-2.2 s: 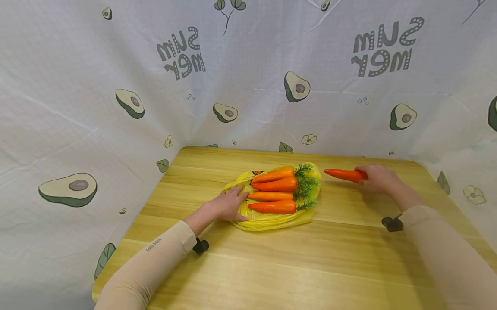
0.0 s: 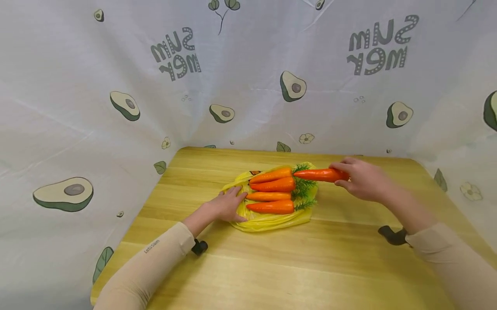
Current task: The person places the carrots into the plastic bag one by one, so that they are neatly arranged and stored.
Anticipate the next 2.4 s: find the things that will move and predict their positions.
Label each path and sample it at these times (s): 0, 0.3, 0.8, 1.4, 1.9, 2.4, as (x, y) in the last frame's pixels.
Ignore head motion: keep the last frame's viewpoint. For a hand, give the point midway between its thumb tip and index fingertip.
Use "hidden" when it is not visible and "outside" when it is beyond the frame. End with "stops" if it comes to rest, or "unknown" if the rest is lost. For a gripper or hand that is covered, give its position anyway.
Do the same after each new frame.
orange carrot with green top: (325, 175) (315, 179) (297, 186) (274, 193) (273, 196) hidden
right hand: (342, 178) (333, 182) (315, 188) (294, 193) (293, 196) unknown

